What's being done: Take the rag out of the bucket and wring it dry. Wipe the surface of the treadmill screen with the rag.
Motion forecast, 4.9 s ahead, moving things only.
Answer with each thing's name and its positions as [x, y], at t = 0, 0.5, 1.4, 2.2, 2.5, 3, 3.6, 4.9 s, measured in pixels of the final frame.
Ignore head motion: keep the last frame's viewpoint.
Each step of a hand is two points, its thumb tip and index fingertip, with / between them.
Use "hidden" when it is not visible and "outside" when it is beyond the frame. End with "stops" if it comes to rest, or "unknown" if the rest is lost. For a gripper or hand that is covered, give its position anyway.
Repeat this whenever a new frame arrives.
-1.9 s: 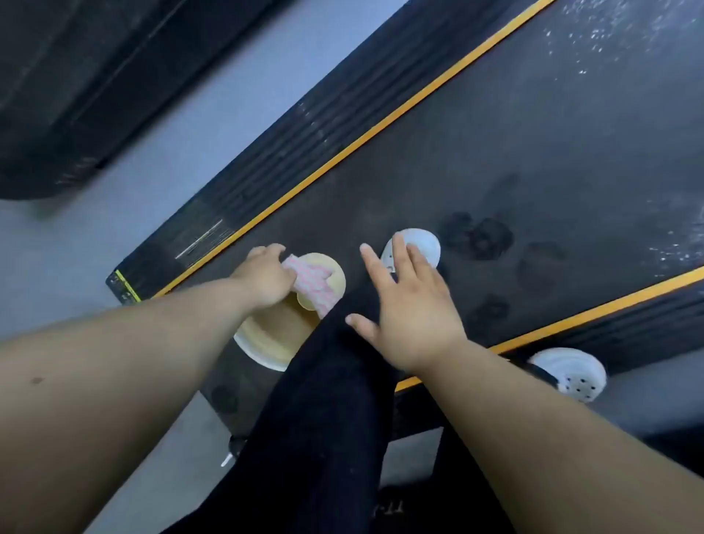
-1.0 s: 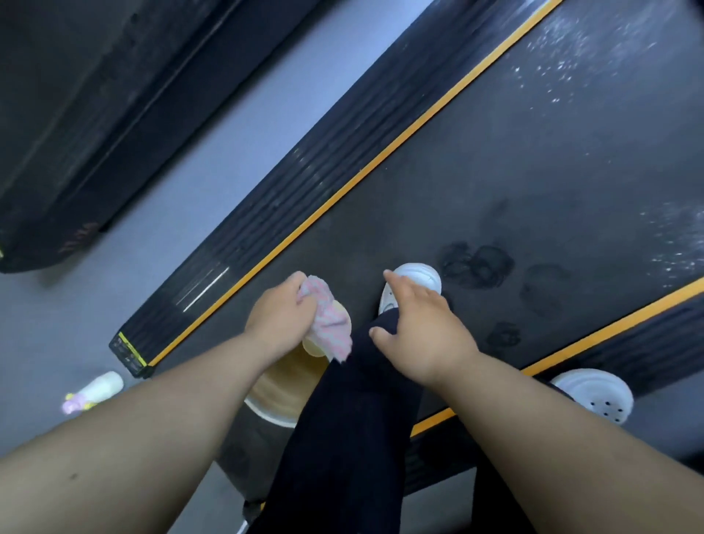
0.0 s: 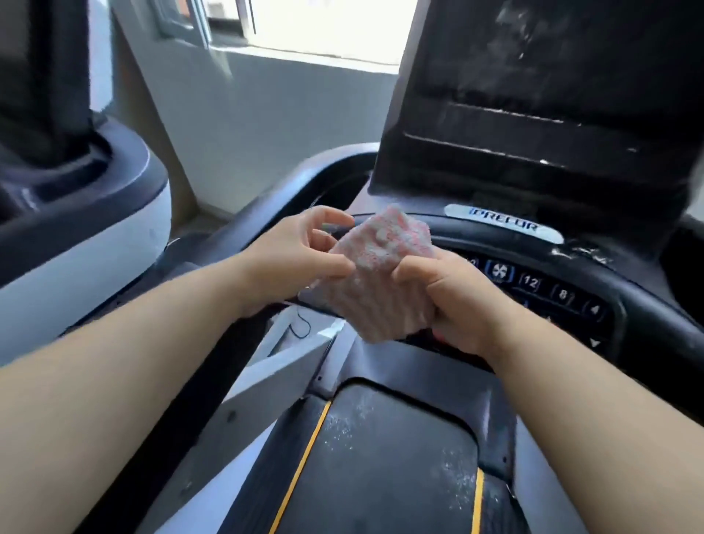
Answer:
pink patterned rag: [377, 273] [524, 79] outside outside outside outside outside outside
left hand: [354, 271]/[361, 229] [515, 23]/[512, 12] outside outside outside outside outside outside
right hand: [393, 281]/[375, 268] [540, 50]/[517, 60] outside outside outside outside outside outside

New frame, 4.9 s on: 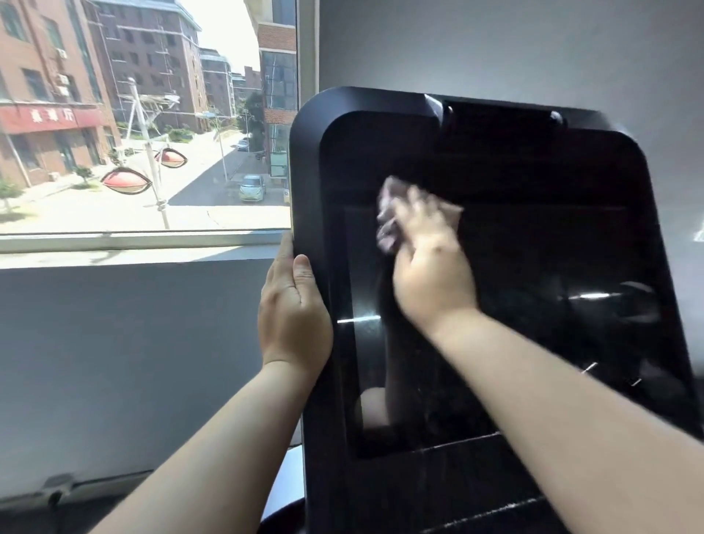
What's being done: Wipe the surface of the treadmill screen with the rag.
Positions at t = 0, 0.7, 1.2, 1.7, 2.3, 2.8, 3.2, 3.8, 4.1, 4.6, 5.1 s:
pink patterned rag: [407, 214] [428, 253] [375, 317] [370, 383] [373, 452] [378, 496] [382, 325] [465, 286] [419, 513] [446, 468] [542, 477]
left hand: [297, 257]/[291, 227] [302, 264]/[292, 224] [298, 266]/[292, 224] [300, 270]/[294, 231] [298, 296]/[291, 254] [311, 388]/[301, 341] [310, 403]/[304, 350] [361, 431]/[354, 361] [353, 434]/[353, 353] [438, 531]/[442, 425] [501, 489]/[509, 442]
right hand: [410, 243]/[397, 202] [447, 274]/[416, 242] [389, 332]/[357, 302] [380, 417]/[350, 370] [380, 500]/[353, 434] outside/[350, 471] [372, 346]/[363, 294] [459, 306]/[467, 254] outside/[391, 515] [455, 513]/[416, 454] [564, 434]/[541, 358]

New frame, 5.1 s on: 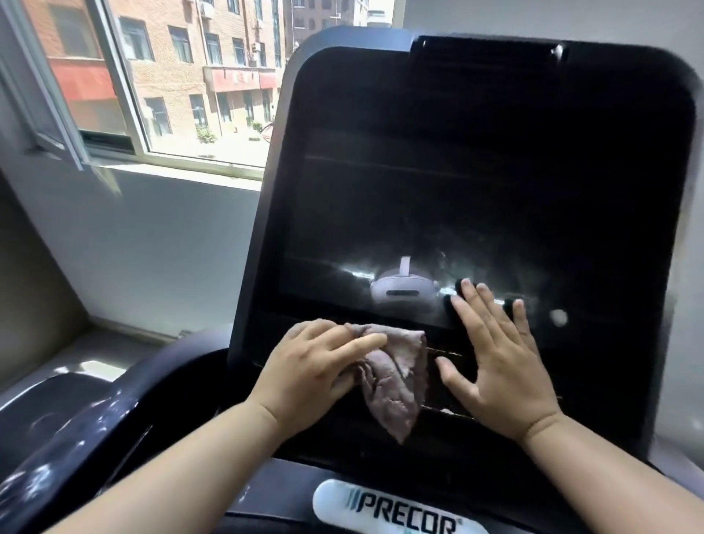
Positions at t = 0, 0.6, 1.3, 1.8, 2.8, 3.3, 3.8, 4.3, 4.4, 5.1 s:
pink patterned rag: [391, 374] [346, 380] [406, 369] [401, 364] [404, 312] [408, 284] [385, 296] [451, 257] [530, 248] [358, 193]
left hand: [352, 367]/[373, 338] [334, 382]/[344, 366] [410, 377]/[415, 373] [398, 369]/[409, 343] [402, 325]/[423, 296] [412, 294]/[422, 267] [341, 232]/[363, 196] [319, 185]/[329, 149] [318, 179]/[325, 144] [312, 180]/[328, 151]
right hand: [438, 359]/[453, 296] [447, 335]/[463, 286] [448, 337]/[465, 287] [458, 335]/[462, 286] [459, 338]/[460, 287] [460, 338]/[460, 289] [380, 296]/[404, 258] [438, 267]/[455, 231] [505, 238]/[548, 215] [340, 210]/[346, 176]

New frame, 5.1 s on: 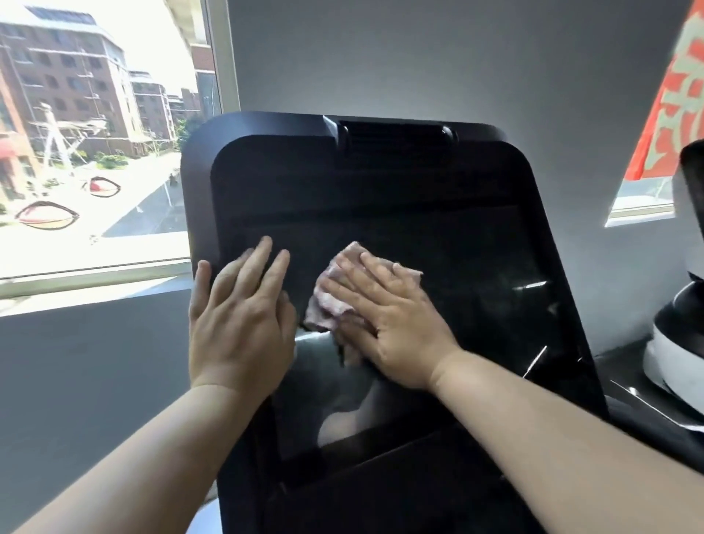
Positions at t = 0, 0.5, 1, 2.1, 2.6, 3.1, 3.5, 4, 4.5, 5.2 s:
pink patterned rag: [347, 292] [360, 228] [374, 202] [475, 223] [513, 241] [483, 268] [512, 296] [511, 339] [498, 391] [454, 467]
left hand: [280, 294]/[279, 252] [256, 206]/[261, 176] [254, 228]/[265, 193] [309, 269]/[305, 235] [381, 335]/[357, 287] [389, 385]/[369, 292] [369, 403]/[363, 295] [368, 403]/[363, 315] [367, 393]/[370, 327] [352, 469]/[374, 417]
right hand: [336, 319]/[319, 276] [357, 240]/[341, 205] [368, 204]/[356, 183] [455, 221]/[460, 192] [508, 246]/[504, 220] [470, 289]/[466, 255] [507, 305]/[501, 273] [505, 355]/[499, 309] [502, 428]/[489, 369] [455, 508]/[433, 444]

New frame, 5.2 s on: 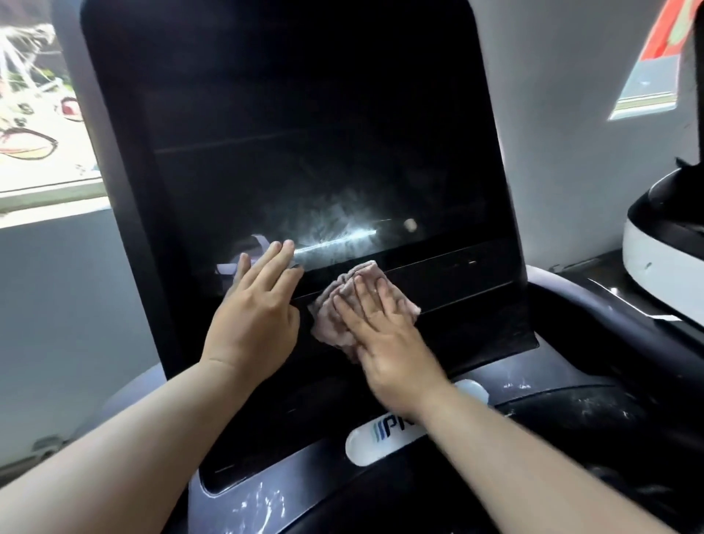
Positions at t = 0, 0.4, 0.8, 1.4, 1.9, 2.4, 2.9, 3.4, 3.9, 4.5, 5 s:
pink patterned rag: [355, 306] [356, 305] [407, 260] [400, 185] [368, 155] [419, 227] [456, 291] [450, 183] [463, 181] [509, 285] [469, 218]
left hand: [271, 313]/[292, 274] [284, 308]/[293, 271] [276, 338]/[297, 293] [333, 283]/[334, 231] [371, 175]/[364, 132] [417, 246]/[431, 215] [474, 308]/[473, 265] [469, 189]/[459, 159] [467, 190]/[466, 164] [508, 289]/[524, 278] [424, 209]/[420, 196]
right hand: [355, 336]/[336, 288] [344, 341]/[333, 288] [391, 285]/[398, 237] [385, 204]/[371, 165] [485, 169]/[506, 122] [499, 179]/[504, 143] [502, 190]/[507, 156] [511, 228]/[520, 194] [520, 233]/[524, 198] [540, 241]/[520, 227] [458, 237]/[467, 196]

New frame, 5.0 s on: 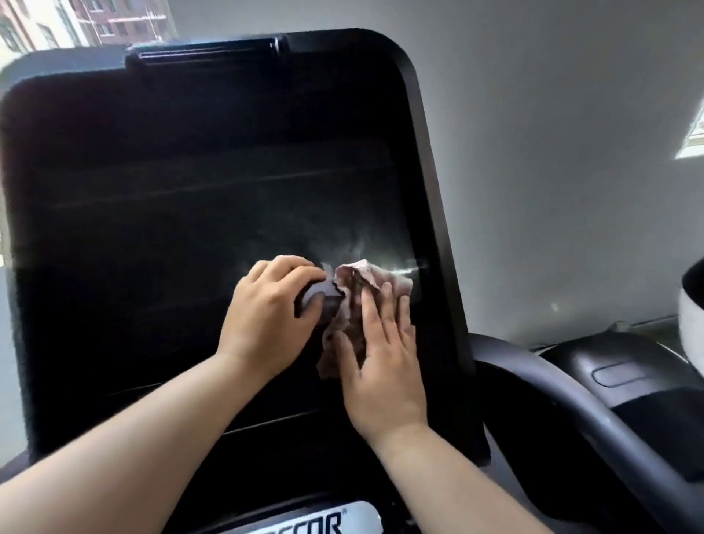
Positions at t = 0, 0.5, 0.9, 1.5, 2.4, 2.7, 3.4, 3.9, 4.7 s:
pink patterned rag: [361, 308] [397, 312] [389, 343] [325, 336] [288, 251] [356, 158] [288, 138] [292, 104] [202, 134]
left hand: [321, 291]/[322, 274] [279, 280]/[292, 245] [279, 278]/[291, 243] [257, 260]/[271, 223] [215, 219]/[235, 190] [218, 186]/[227, 160] [209, 186]/[223, 156] [204, 186]/[221, 160] [53, 177]/[10, 116]
right hand: [338, 332]/[367, 280] [386, 330]/[408, 283] [378, 363]/[402, 316] [334, 355]/[322, 310] [300, 276]/[280, 242] [353, 175]/[360, 135] [306, 150]/[295, 120] [304, 124]/[294, 83] [224, 150]/[209, 112]

